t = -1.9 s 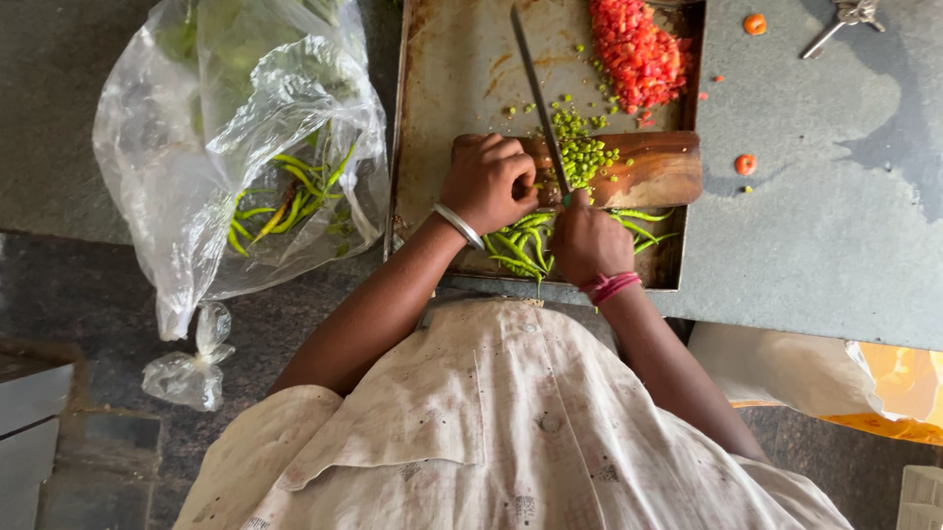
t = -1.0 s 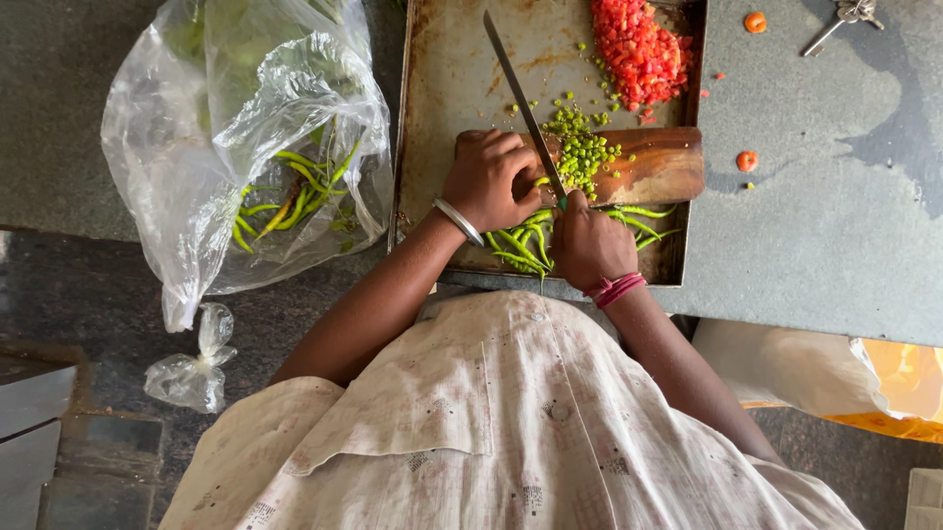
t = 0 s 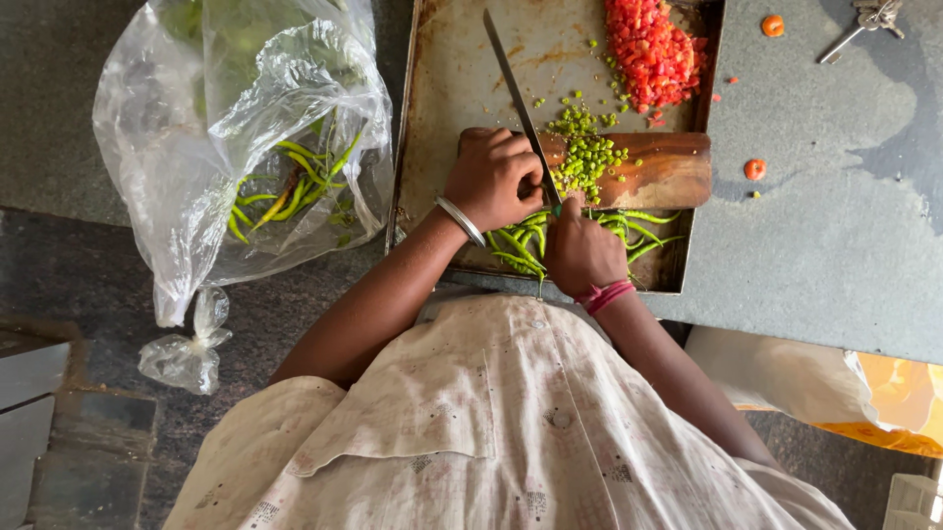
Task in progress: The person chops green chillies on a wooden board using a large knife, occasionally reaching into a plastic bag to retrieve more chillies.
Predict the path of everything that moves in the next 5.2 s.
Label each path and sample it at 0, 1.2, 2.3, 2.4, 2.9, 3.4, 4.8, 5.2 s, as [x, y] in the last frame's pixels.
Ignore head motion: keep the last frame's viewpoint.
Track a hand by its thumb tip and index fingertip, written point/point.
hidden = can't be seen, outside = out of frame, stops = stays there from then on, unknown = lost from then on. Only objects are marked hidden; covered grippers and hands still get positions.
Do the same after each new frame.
long knife with green handle: [526, 119] [521, 116] [561, 125] [590, 102] [580, 100] [564, 124] [534, 128] [531, 120]
green chilli: hidden hidden hidden hidden [511, 215] [498, 207] [509, 172] [506, 174]
left hand: [537, 189]/[523, 188] [538, 193]/[528, 189] outside outside [509, 231]/[503, 221] [491, 215]/[485, 211] [518, 175]/[522, 169] [514, 175]/[518, 169]
right hand: [550, 223]/[572, 215] [548, 212]/[570, 207] [588, 222]/[604, 207] [594, 208]/[606, 201] [598, 201]/[611, 203] [586, 227]/[601, 225] [551, 236]/[564, 212] [538, 223]/[554, 226]

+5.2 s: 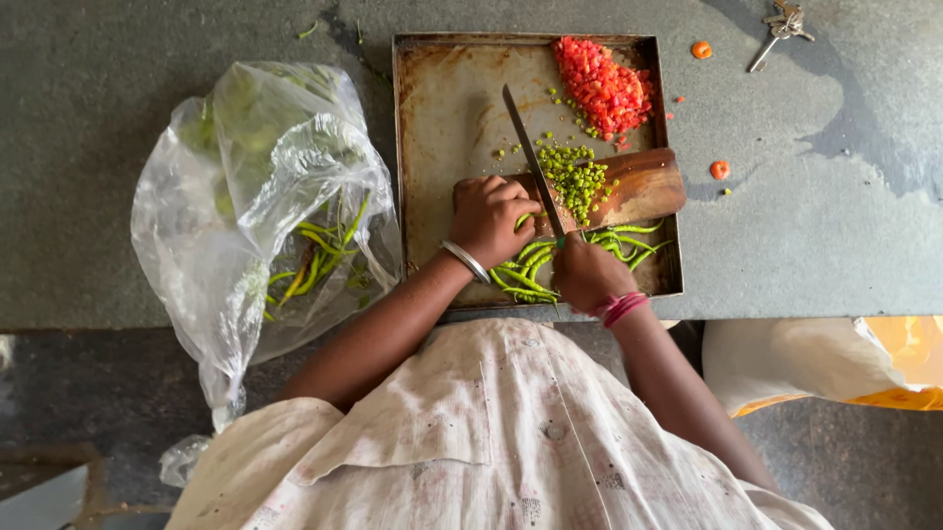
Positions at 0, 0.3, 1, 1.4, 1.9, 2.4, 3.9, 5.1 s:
long knife with green handle: [536, 169] [534, 165] [520, 161] [520, 174] [516, 165] [510, 162] [528, 185] [524, 179]
left hand: [530, 220]/[533, 214] [533, 220]/[535, 214] [530, 216]/[526, 202] [526, 224]/[517, 220] [529, 223]/[516, 223] [525, 225]/[513, 223] [517, 216]/[510, 211] [519, 220]/[505, 218]
right hand: [557, 260]/[573, 261] [561, 246]/[575, 250] [548, 237]/[563, 239] [545, 271]/[565, 257] [543, 253]/[559, 245] [536, 248]/[548, 229] [574, 253]/[587, 237] [556, 260]/[563, 249]

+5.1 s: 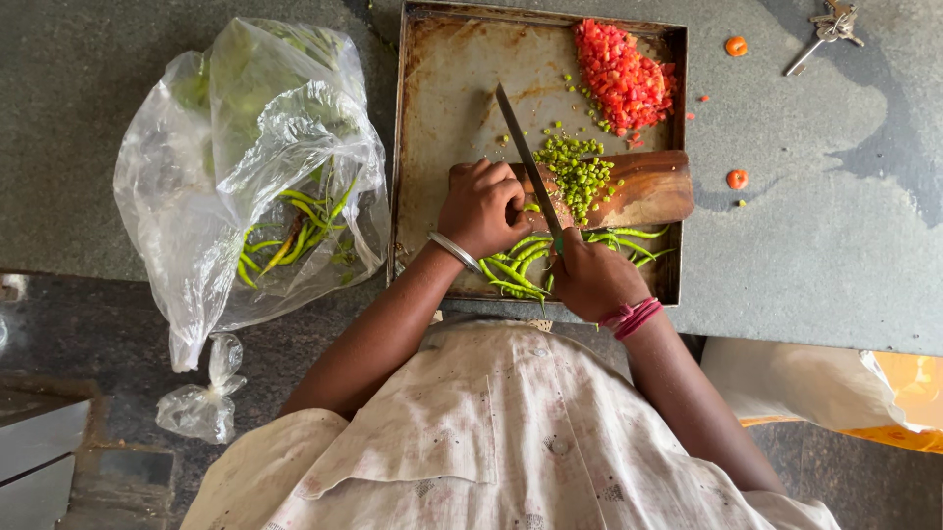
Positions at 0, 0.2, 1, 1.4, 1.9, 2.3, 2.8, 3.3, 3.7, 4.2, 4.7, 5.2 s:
long knife with green handle: [532, 172] [525, 154] [515, 155] [514, 154] [521, 163] [521, 162] [509, 156] [515, 153] [517, 153] [518, 157] [522, 157] [532, 178]
left hand: [523, 215]/[509, 212] [523, 215]/[510, 212] [524, 219]/[512, 219] [526, 219]/[514, 219] [528, 220]/[517, 220] [528, 221]/[518, 222] [527, 225]/[519, 225] [528, 225]/[520, 227] [530, 224]/[522, 226] [531, 223]/[522, 225] [531, 223]/[521, 223] outside

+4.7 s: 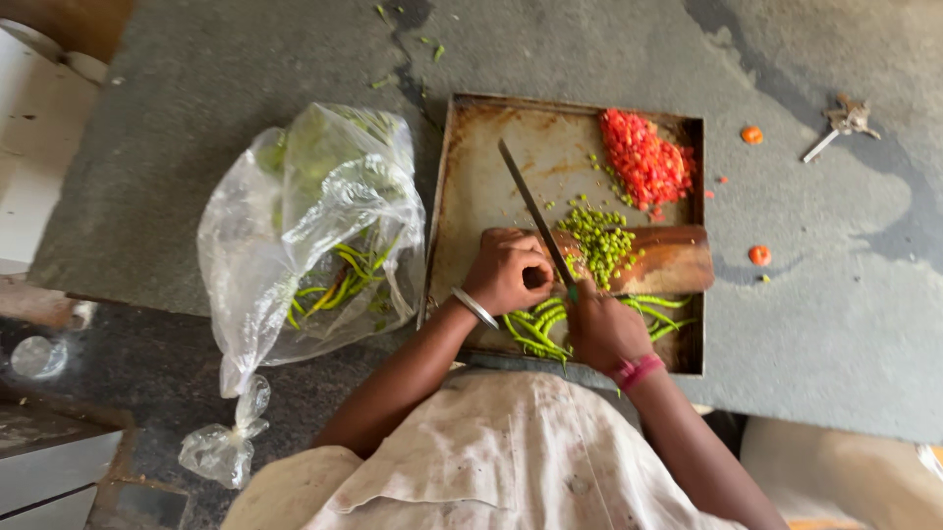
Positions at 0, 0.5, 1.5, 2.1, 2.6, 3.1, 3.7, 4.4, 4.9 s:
long knife with green handle: [541, 225] [549, 243] [590, 238] [599, 230] [549, 236] [535, 221] [540, 226] [546, 231] [540, 236]
green chilli: hidden hidden [555, 298] [540, 274] [533, 280] stops
left hand: [547, 283]/[538, 283] [451, 52]/[433, 58] [535, 337]/[542, 323] [529, 280]/[528, 270] [517, 287]/[524, 278] [527, 285]/[533, 277] [542, 285]/[540, 283] [545, 287]/[541, 284] [540, 287]/[537, 278]
right hand: [569, 306]/[585, 293] [581, 318]/[591, 305] [611, 315]/[624, 308] [618, 314]/[632, 311] [591, 316]/[601, 285] [573, 315]/[582, 302] [568, 315]/[586, 306] [566, 354]/[572, 327] [569, 328]/[582, 315]

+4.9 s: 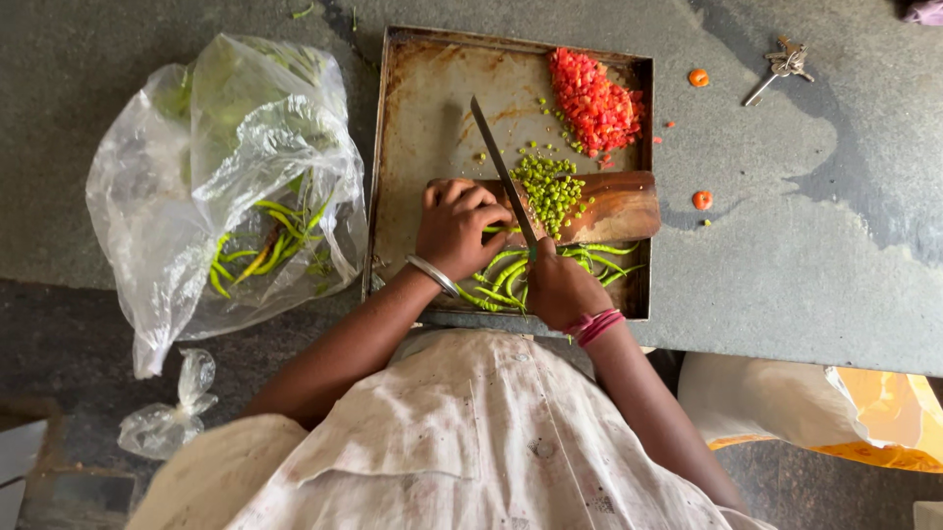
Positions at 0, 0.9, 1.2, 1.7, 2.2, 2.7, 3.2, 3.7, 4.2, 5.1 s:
long knife with green handle: [505, 181] [489, 162] [493, 172] [500, 178] [493, 167] [491, 169] [482, 170] [482, 171] [487, 169] [530, 147]
right hand: [537, 276]/[550, 262] [522, 265]/[534, 241] [528, 261]/[543, 248] [530, 271]/[547, 260] [516, 260]/[536, 252] [525, 259]/[542, 247] [525, 265]/[544, 253] [534, 263]/[547, 239] [519, 262]/[536, 249] [547, 245]/[562, 235]

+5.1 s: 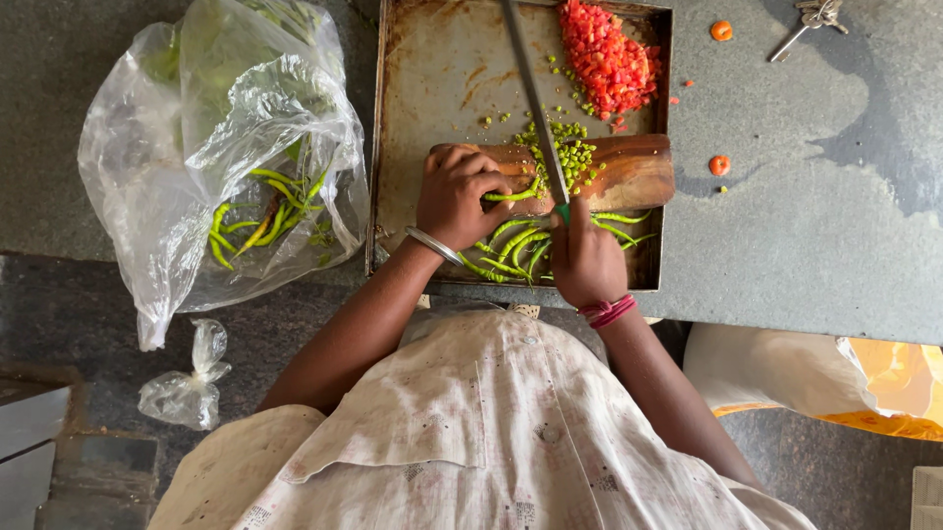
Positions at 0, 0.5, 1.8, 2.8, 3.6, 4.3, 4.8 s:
long knife with green handle: [538, 115] [514, 116] [495, 143] [510, 132] [509, 137] [508, 132] [509, 141]
right hand: [554, 221]/[571, 210] [543, 225]/[562, 222] [533, 234]/[552, 226] [536, 222]/[554, 219] [540, 230]/[556, 222] [535, 223]/[555, 219] [541, 229]/[557, 221]

